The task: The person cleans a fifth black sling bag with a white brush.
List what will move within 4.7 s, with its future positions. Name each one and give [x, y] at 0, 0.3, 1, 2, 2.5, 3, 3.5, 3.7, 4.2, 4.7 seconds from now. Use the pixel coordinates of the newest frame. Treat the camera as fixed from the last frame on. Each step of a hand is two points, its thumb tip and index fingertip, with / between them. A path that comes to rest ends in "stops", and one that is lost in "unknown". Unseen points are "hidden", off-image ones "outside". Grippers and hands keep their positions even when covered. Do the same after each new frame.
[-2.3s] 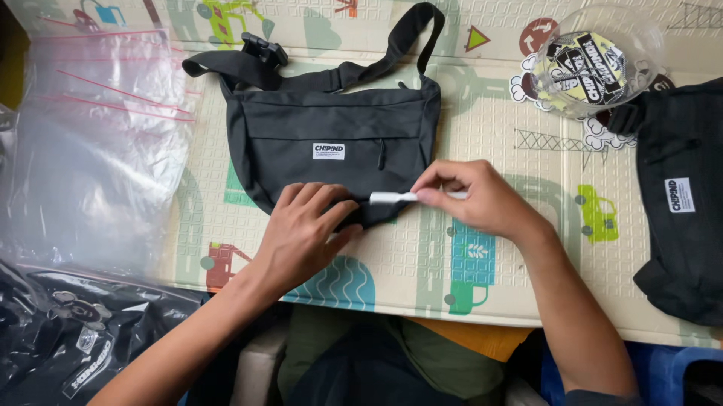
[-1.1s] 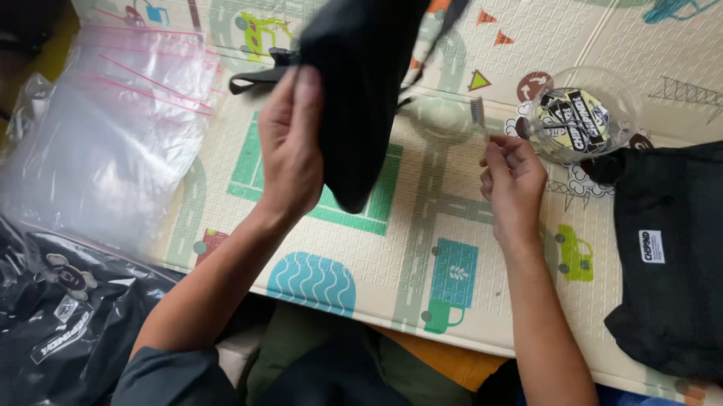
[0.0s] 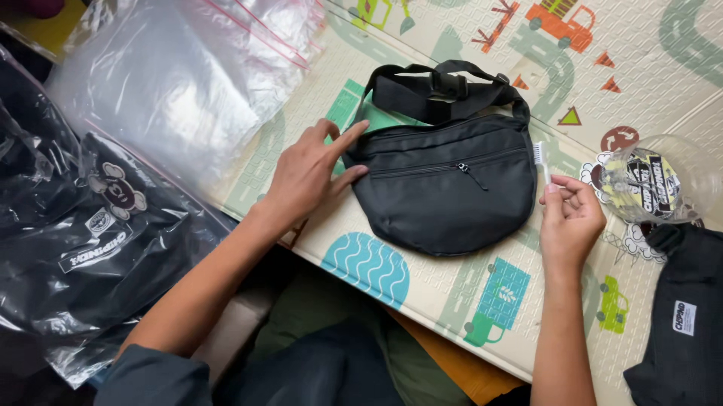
black sling bag: [446, 186] [443, 194] [452, 188] [453, 194] [451, 191] [457, 190] [464, 190] [467, 182] [462, 189] [486, 179]
white toothbrush: [547, 177] [498, 174] [414, 187] [539, 144] [469, 172] [542, 142] [567, 157] [425, 200] [515, 157] [434, 227]
left hand: [360, 167]/[363, 123] [367, 169]/[358, 154] [379, 169]/[368, 161] [377, 166]/[369, 164] [377, 165]/[368, 164] [378, 166]/[371, 165] [379, 161]/[373, 161] [381, 163]/[376, 162] [383, 163]/[381, 163] [383, 163]/[390, 152]
right hand: [555, 186]/[555, 179] [508, 176]/[504, 170] [415, 189]/[411, 187] [547, 151]/[546, 148] [474, 178]/[474, 175] [548, 150]/[549, 144] [574, 165]/[574, 154] [430, 205]/[423, 195] [519, 165]/[516, 157] [439, 234]/[432, 229]

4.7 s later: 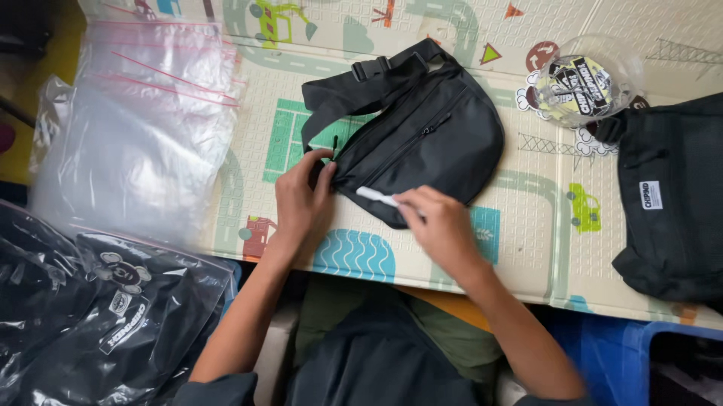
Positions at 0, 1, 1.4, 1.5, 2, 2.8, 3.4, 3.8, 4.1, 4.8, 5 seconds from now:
black sling bag: [424, 144] [422, 139] [425, 139] [425, 137] [427, 135] [390, 125] [372, 131] [365, 135] [368, 126] [486, 49] [429, 124]
white toothbrush: [395, 203] [504, 132] [475, 191] [477, 190] [453, 218] [461, 180] [487, 123] [482, 123] [513, 96] [511, 90] [505, 89]
left hand: [330, 165]/[332, 153] [363, 201]/[365, 197] [369, 199]/[367, 204] [382, 210]/[386, 203] [397, 213]/[399, 211] [369, 185]/[378, 175] [350, 202]/[344, 199] [354, 199]/[347, 183] [410, 187]/[391, 164] [469, 6]/outside [344, 85]/[339, 91]
right hand: [401, 207]/[395, 205] [514, 135]/[509, 128] [480, 195]/[472, 189] [480, 192]/[477, 183] [455, 216]/[448, 212] [464, 177]/[458, 170] [494, 124]/[491, 117] [489, 123]/[488, 117] [527, 95]/[526, 91] [523, 96]/[496, 97] [532, 97]/[521, 84]

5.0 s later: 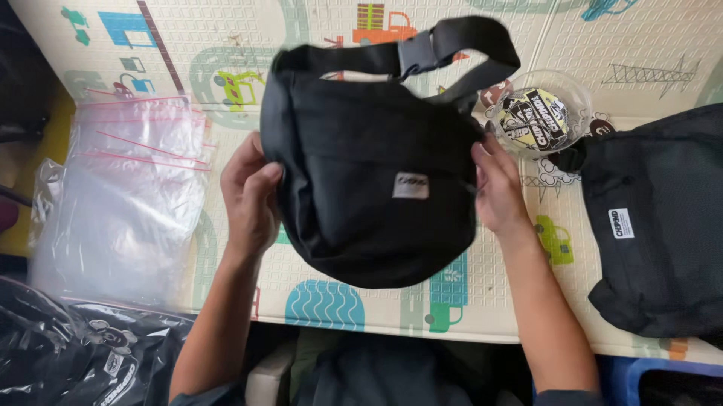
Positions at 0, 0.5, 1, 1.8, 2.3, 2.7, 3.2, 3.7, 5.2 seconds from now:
black sling bag: [373, 180] [369, 230] [366, 234] [366, 237] [366, 239] [367, 239] [365, 239] [360, 233] [366, 209]
left hand: [275, 164]/[275, 166] [353, 176]/[353, 144] [249, 129]/[193, 77] [338, 118]/[331, 113] [373, 139]/[375, 143] [379, 166]/[378, 145] [372, 153]/[363, 157] [225, 83]/[234, 88] [250, 119]/[259, 103]
right hand: [476, 141]/[468, 127] [429, 160]/[442, 157] [450, 157]/[444, 137] [411, 146]/[405, 147] [384, 154]/[388, 132] [382, 164]/[387, 138] [375, 164]/[378, 142] [412, 171]/[413, 153] [478, 123]/[479, 134]

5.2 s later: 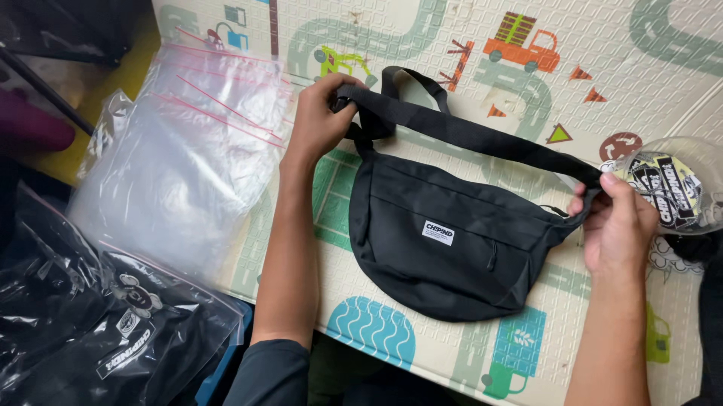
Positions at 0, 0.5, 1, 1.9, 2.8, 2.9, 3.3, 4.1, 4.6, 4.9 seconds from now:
black sling bag: [446, 237] [446, 236] [454, 237] [441, 221] [445, 242] [446, 242] [447, 249] [469, 278] [461, 275] [453, 267]
left hand: [349, 106]/[364, 91] [346, 97]/[347, 90] [343, 106]/[333, 103] [233, 68]/[261, 92] [375, 104]/[389, 81] [408, 142]/[430, 122] [434, 162]/[463, 128] [474, 247]/[474, 242] [439, 179]/[437, 166] [446, 178]/[457, 160]
right hand: [603, 176]/[600, 189] [607, 175]/[599, 185] [608, 175]/[600, 185] [617, 178]/[612, 188] [582, 226]/[552, 226] [556, 215]/[543, 211] [512, 213]/[507, 203] [528, 228]/[491, 206] [550, 198]/[539, 198] [529, 206]/[530, 198]

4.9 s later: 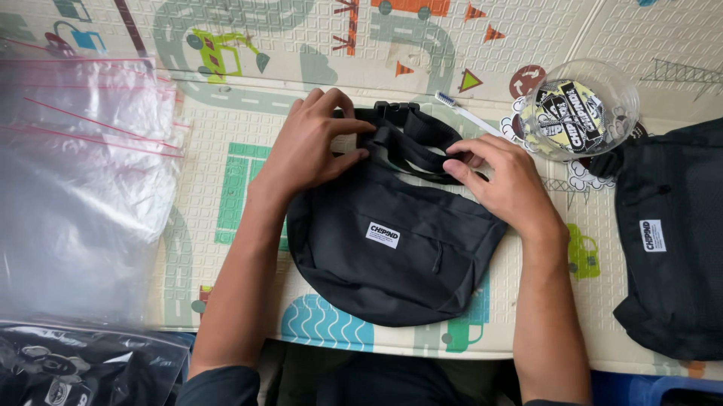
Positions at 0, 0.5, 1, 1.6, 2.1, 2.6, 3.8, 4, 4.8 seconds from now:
black sling bag: [390, 242] [389, 243] [382, 232] [384, 241] [387, 241] [396, 242] [395, 220] [397, 213] [387, 207]
left hand: [363, 153]/[369, 131] [355, 157]/[354, 140] [343, 139]/[336, 132] [373, 142]/[361, 132] [373, 190]/[377, 176] [391, 186]/[396, 175] [374, 149]/[365, 114] [370, 143]/[357, 134] [352, 141]/[345, 130]
right hand: [447, 163]/[448, 155] [429, 186]/[435, 147] [444, 175]/[459, 171] [438, 174]/[445, 169] [426, 183]/[426, 154] [437, 195]/[442, 181] [444, 197]/[449, 191] [450, 171]/[448, 166] [458, 146]/[458, 135]

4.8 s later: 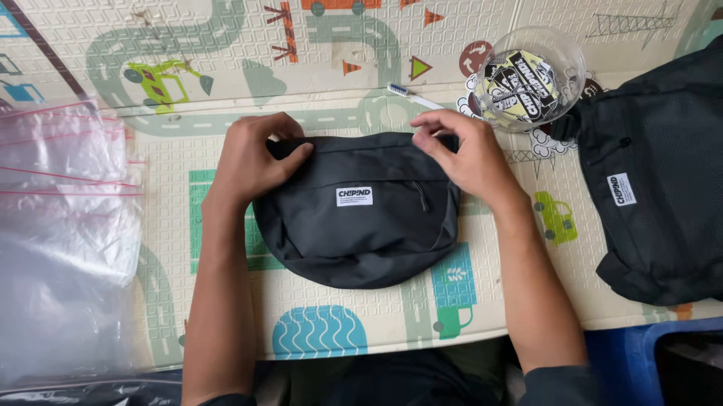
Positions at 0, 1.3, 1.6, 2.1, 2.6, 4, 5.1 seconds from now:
left hand: [310, 149]/[300, 140] [432, 236]/[448, 176] [431, 229]/[432, 171] [430, 183]/[426, 162] [436, 180]/[428, 174] [420, 148]/[419, 147] [425, 155]/[422, 152]
right hand: [414, 136]/[412, 124] [446, 149]/[445, 149] [435, 161]/[442, 146] [439, 162]/[432, 152] [448, 169]/[445, 167] [430, 147]/[431, 145] [510, 95]/[511, 82]

